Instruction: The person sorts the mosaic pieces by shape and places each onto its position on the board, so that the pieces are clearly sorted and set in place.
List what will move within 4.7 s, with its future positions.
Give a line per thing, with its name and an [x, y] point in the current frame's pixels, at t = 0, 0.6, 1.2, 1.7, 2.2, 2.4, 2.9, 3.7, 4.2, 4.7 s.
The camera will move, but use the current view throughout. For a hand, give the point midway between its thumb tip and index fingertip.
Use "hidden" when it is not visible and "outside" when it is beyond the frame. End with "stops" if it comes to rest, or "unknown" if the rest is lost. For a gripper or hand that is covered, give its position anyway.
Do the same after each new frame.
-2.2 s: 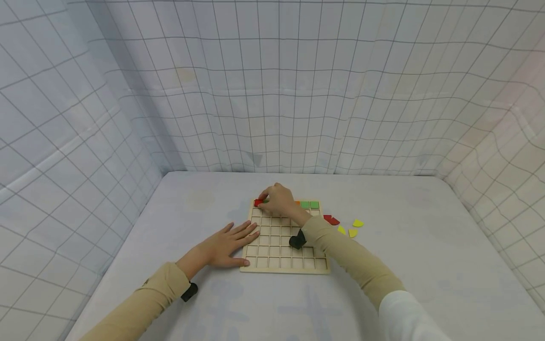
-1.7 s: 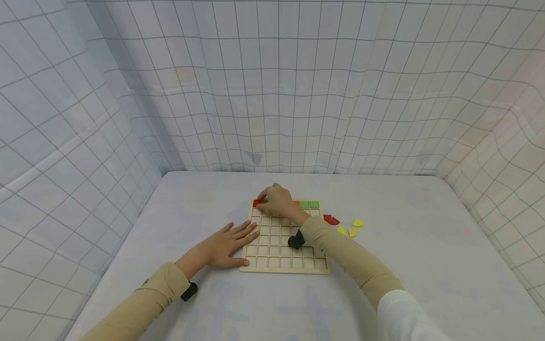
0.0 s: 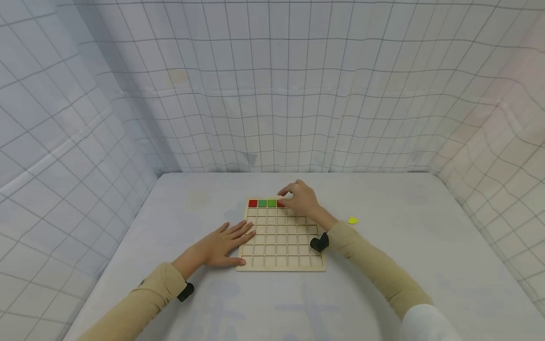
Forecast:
yellow quarter-circle tile: [353, 221] [353, 221] [353, 221] [353, 221] [353, 221] [351, 220] [352, 221] [352, 221] [345, 216] [334, 213]
right hand: [270, 199] [293, 197] [316, 202] [331, 210] [339, 218] [340, 221] [343, 222] [346, 222] [337, 218] [327, 215]

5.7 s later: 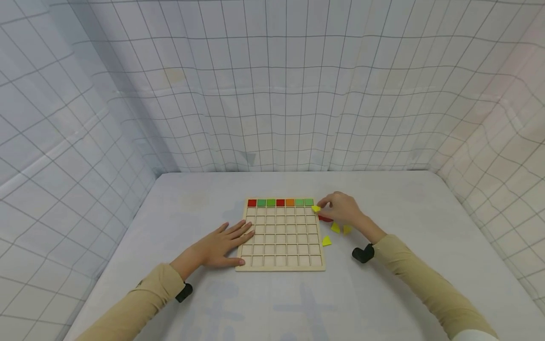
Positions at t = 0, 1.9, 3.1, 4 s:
right hand: [308, 210] [303, 210] [319, 213] [320, 218]

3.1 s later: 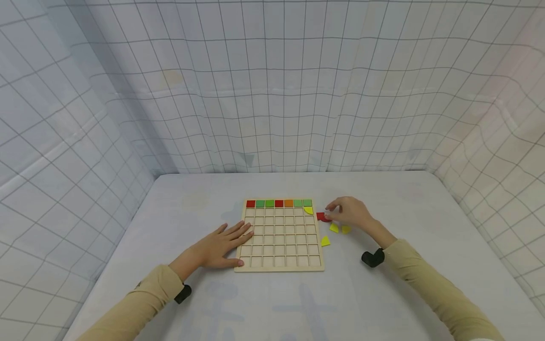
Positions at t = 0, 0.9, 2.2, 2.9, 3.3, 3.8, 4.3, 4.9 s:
red quarter-circle tile: [327, 219] [327, 218] [331, 216] [321, 211] [314, 210] [308, 209] [303, 209] [300, 211]
right hand: [317, 213] [319, 219] [325, 218] [315, 213] [308, 212] [302, 211] [296, 211] [293, 212]

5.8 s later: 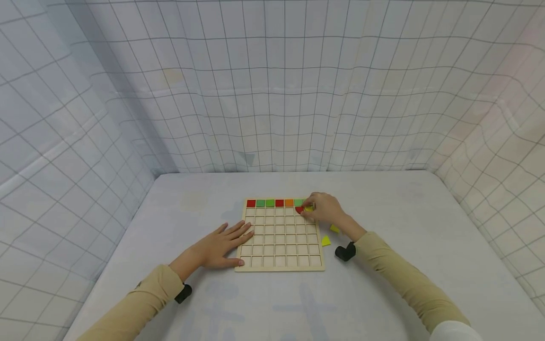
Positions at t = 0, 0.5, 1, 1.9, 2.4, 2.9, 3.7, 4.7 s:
right hand: [293, 211] [292, 211] [297, 208] [311, 211] [311, 216] [312, 217] [317, 218] [313, 213]

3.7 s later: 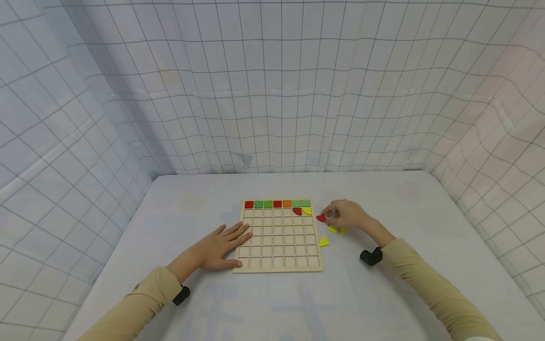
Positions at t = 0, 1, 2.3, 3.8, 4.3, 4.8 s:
red quarter-circle tile: [322, 218] [318, 212] [294, 210] [288, 212] stops
right hand: [315, 219] [311, 214] [287, 212] [282, 212] [286, 211] [298, 211]

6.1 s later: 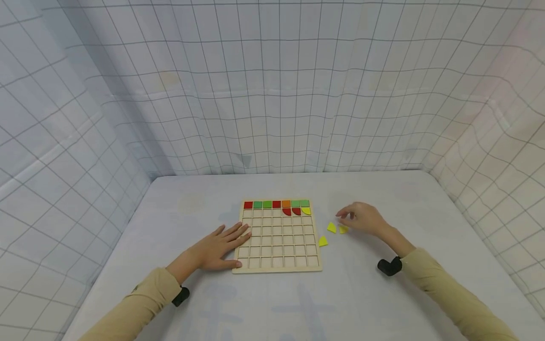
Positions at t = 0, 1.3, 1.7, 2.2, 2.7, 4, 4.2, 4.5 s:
yellow quarter-circle tile: [343, 230] [343, 232] [344, 233] [341, 227] [330, 221] [293, 212] [288, 211] [284, 210]
right hand: [329, 219] [336, 233] [337, 234] [336, 228] [324, 222] [287, 214] [283, 213] [278, 212]

